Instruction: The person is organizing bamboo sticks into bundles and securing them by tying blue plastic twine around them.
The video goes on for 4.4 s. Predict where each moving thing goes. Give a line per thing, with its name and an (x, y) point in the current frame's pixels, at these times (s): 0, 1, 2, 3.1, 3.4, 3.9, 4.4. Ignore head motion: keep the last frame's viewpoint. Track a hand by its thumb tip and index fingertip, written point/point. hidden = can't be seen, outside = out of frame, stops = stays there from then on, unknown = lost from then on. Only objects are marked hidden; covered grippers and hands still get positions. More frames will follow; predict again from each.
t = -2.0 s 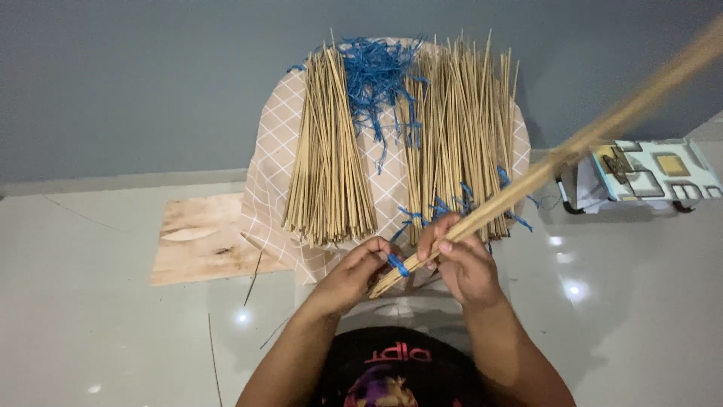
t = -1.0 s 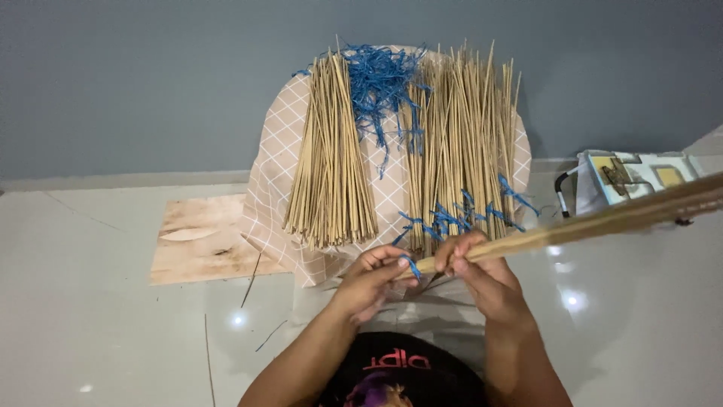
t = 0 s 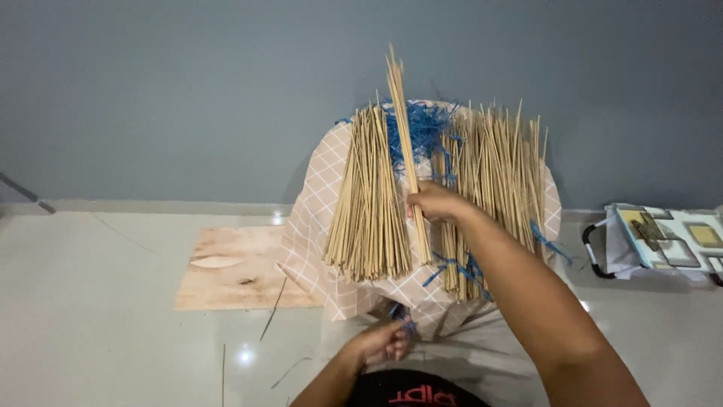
bundle of bamboo sticks: (408, 156) (406, 192) hidden hidden hidden hidden hidden
bundle of bamboo sticks: hidden (530, 181) (530, 181) (549, 183) (477, 173) (445, 184) (413, 178)
piece of blue plastic twine: (541, 237) (541, 237) (541, 237) (526, 262) (471, 268) (452, 283) (441, 279)
left hand: (404, 316)/(396, 336) (422, 298)/(418, 302) (433, 328)/(438, 328) (475, 308)/(478, 294) (463, 280)/(463, 268) (449, 288)/(445, 289) (444, 293)/(432, 285)
right hand: (410, 201)/(411, 204) (513, 300)/(503, 297) (550, 249)/(550, 240) (518, 282)/(523, 253) (461, 284)/(521, 245) (444, 309)/(474, 271) (445, 312)/(471, 258)

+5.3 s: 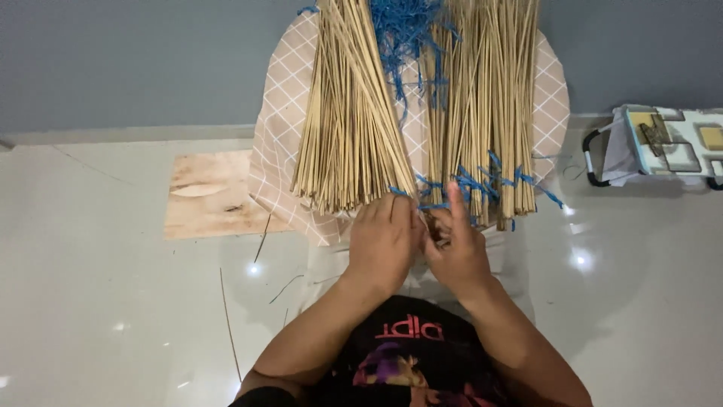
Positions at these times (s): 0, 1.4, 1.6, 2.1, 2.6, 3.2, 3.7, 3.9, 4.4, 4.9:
bundle of bamboo sticks: (375, 107) (437, 91) (428, 65) (378, 96) (375, 90) hidden hidden hidden hidden hidden
bundle of bamboo sticks: hidden hidden hidden hidden hidden hidden hidden (512, 116) (512, 116) (523, 104)
piece of blue plastic twine: (418, 205) (284, 186) (301, 216) (315, 226) (316, 229) (365, 111) outside hidden hidden hidden
piece of blue plastic twine: hidden hidden hidden (524, 176) (524, 176) (524, 176) (524, 176) (524, 176) (524, 176) (539, 170)
left hand: (418, 217)/(410, 207) (288, 190)/(288, 192) (305, 220)/(301, 219) (314, 227)/(310, 223) (307, 220)/(305, 215) (359, 113)/(359, 99) outside (384, 53)/(373, 30) (384, 252)/(379, 221) (398, 278)/(404, 251)
right hand: (426, 231)/(457, 180) (453, 213)/(460, 174) (443, 167)/(451, 135) (403, 161)/(408, 135) (382, 174)/(394, 138) (441, 205)/(436, 181) (524, 219)/(523, 198) (545, 198)/(544, 188) (526, 196)/(517, 183) (547, 183)/(545, 167)

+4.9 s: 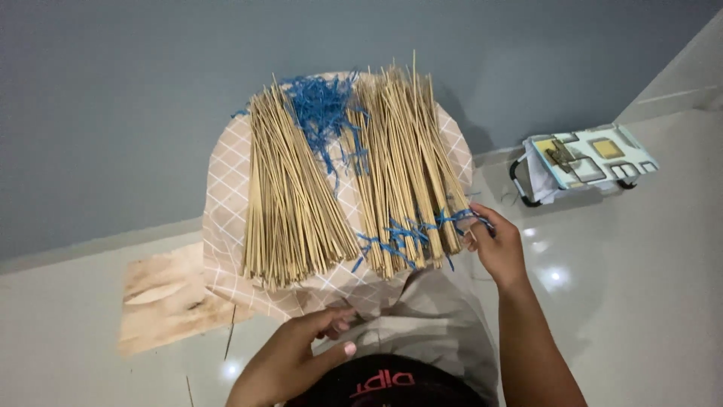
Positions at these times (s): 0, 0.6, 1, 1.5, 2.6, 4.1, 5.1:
bundle of bamboo sticks: (438, 158) (460, 116) (368, 160) (327, 185) (349, 185) (326, 187) (318, 196)
piece of blue plastic twine: (461, 215) (458, 214) (370, 264) (347, 272) (361, 287) (357, 291) (353, 296)
left hand: (352, 351)/(355, 320) (368, 333)/(374, 324) (388, 276)/(375, 255) (356, 278)/(351, 270) (357, 288)/(352, 280) (357, 291)/(352, 284) (352, 294)/(345, 293)
right hand: (472, 224)/(468, 209) (472, 242)/(487, 205) (393, 273)/(411, 251) (369, 290)/(359, 281) (373, 296)/(367, 282) (382, 301)/(363, 293) (373, 304)/(364, 294)

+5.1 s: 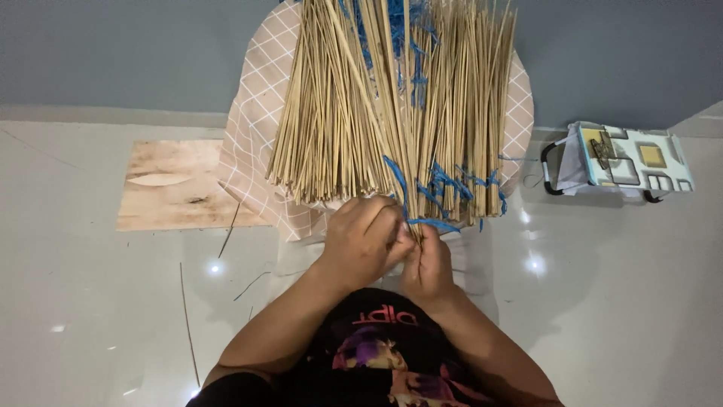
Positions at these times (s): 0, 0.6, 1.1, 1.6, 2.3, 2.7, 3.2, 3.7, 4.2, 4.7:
bundle of bamboo sticks: (389, 113) (378, 116) (357, 118) (371, 106) (405, 115) (509, 102) (349, 84) (346, 97) hidden hidden
piece of blue plastic twine: (410, 220) (405, 222) (393, 231) (400, 214) (391, 224) (370, 248) (311, 267) (313, 250) (318, 251) (324, 250)
left hand: (407, 219)/(400, 217) (401, 221)/(394, 219) (390, 200)/(406, 201) (392, 210)/(393, 199) (362, 236)/(360, 236) (352, 236)/(349, 247) (275, 284)/(272, 285) (270, 271)/(271, 268) (273, 268)/(274, 266) (277, 269)/(280, 264)
right hand: (412, 239)/(403, 228) (412, 243)/(403, 227) (411, 254)/(391, 253) (422, 253)/(402, 252) (439, 249)/(423, 250) (485, 263)/(481, 266) (383, 179)/(367, 174) (363, 192)/(352, 185) (369, 185)/(355, 184) (369, 193)/(353, 194)

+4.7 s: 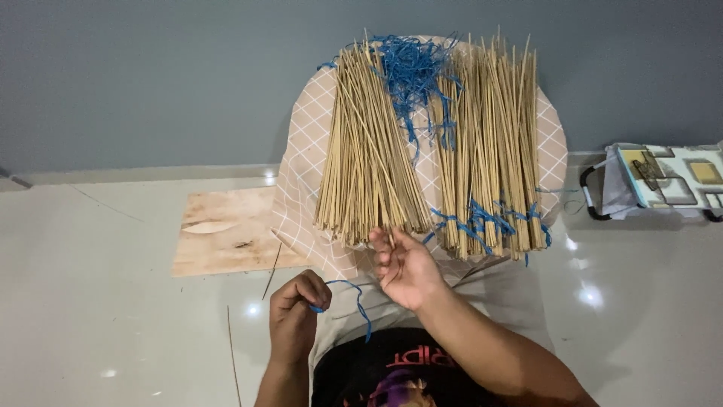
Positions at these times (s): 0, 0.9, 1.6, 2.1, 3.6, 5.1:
piece of blue plastic twine: (356, 289) (363, 291) (388, 299) (438, 109) hidden hidden
left hand: (312, 310)/(315, 305) (316, 308)/(320, 304) (366, 289)/(382, 276) (403, 141)/(367, 107) (408, 176)/(381, 147) (471, 341)/(476, 317)
right hand: (396, 230)/(380, 232) (404, 235)/(375, 232) (388, 284)/(371, 263) (446, 90)/(440, 85) (542, 224)/(538, 215) (536, 205)/(535, 193)

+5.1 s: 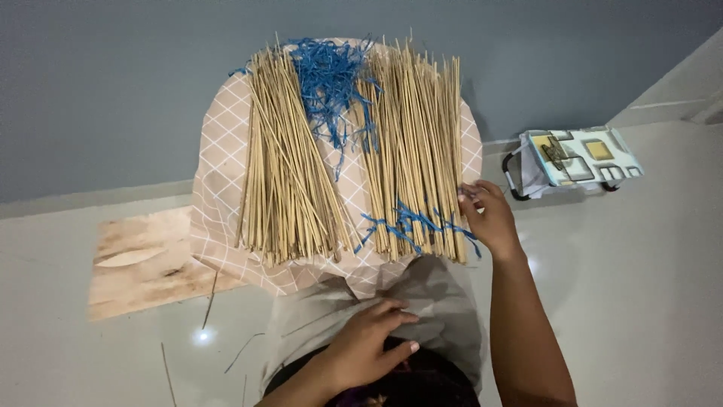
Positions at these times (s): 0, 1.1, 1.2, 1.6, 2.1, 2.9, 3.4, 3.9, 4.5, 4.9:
bundle of bamboo sticks: (458, 141) (474, 145) (486, 152) (461, 116) (417, 140) (499, 169) (525, 271) (379, 101) (305, 148) (308, 154)
piece of blue plastic twine: hidden (495, 198) (505, 199) (494, 220) (399, 255) (400, 256) (358, 264) (337, 341) (370, 315) (371, 313)
left hand: (413, 347)/(416, 321) (469, 270)/(478, 265) (462, 271)/(474, 263) (464, 248)/(463, 230) (400, 256)/(400, 256) (382, 259)/(380, 230) (350, 234)/(341, 219) (348, 322)/(355, 311) (352, 308)/(355, 296) (353, 308)/(356, 296)
right hand: (464, 202)/(463, 190) (503, 207)/(512, 195) (519, 207)/(529, 192) (498, 245)/(528, 206) (436, 243)/(445, 192) (444, 211)/(443, 208) (544, 273)/(534, 268) (364, 147)/(361, 153) (310, 166)/(311, 154) (313, 170)/(324, 154)

